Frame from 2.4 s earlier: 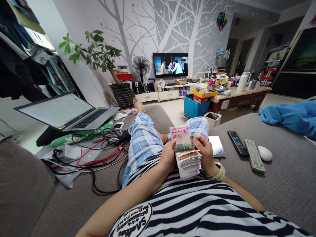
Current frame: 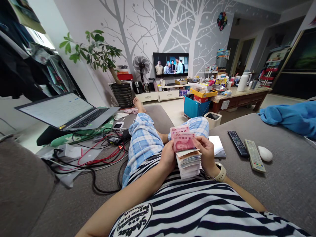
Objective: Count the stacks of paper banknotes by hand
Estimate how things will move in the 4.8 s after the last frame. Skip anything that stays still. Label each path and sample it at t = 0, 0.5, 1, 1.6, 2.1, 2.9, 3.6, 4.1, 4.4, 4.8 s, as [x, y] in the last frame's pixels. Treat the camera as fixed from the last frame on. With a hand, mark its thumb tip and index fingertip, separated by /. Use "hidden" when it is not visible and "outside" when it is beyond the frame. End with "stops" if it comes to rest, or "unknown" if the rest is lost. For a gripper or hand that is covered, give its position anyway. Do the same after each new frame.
left hand: [178, 140]/[179, 141] [184, 145]/[185, 140] [185, 145]/[186, 140] [179, 139]/[181, 141] [182, 142]/[183, 140] [178, 140]/[181, 141] [177, 143]/[181, 143] [182, 148]/[183, 144] [184, 149]/[184, 144] [180, 141]/[182, 142]
right hand: [194, 140]/[193, 144] [193, 140]/[192, 144] [195, 140]/[193, 146] [199, 138]/[194, 146] [195, 138]/[197, 145] [195, 139]/[197, 148] unknown

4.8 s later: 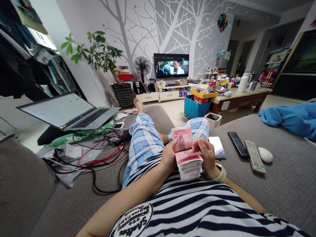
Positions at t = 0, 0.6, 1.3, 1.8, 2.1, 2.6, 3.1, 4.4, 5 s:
right hand: [199, 140]/[195, 150] [195, 140]/[197, 144] [195, 140]/[199, 136] [196, 141]/[199, 137] [195, 141]/[199, 137] [195, 142]/[198, 138] [194, 142]/[197, 138] [196, 142]/[198, 139] [198, 140]/[199, 141]

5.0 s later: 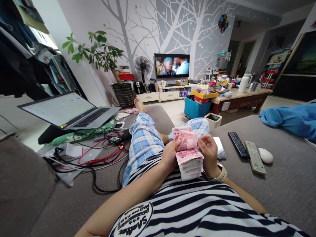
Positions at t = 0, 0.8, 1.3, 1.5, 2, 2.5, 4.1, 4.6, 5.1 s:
right hand: [198, 139]/[200, 141] [194, 140]/[197, 148] [195, 141]/[195, 148] [195, 141]/[195, 148] [195, 141]/[195, 150] [201, 141]/[195, 153] [194, 141]/[195, 147] stops

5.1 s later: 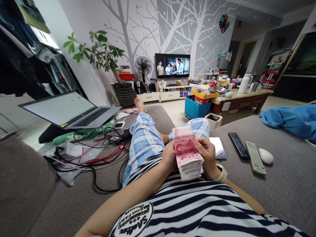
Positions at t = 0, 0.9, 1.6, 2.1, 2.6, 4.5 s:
left hand: [185, 148]/[185, 142] [182, 140]/[183, 142] [179, 138]/[179, 141] [178, 141]/[182, 142] [179, 142]/[182, 143] [179, 139]/[181, 141]

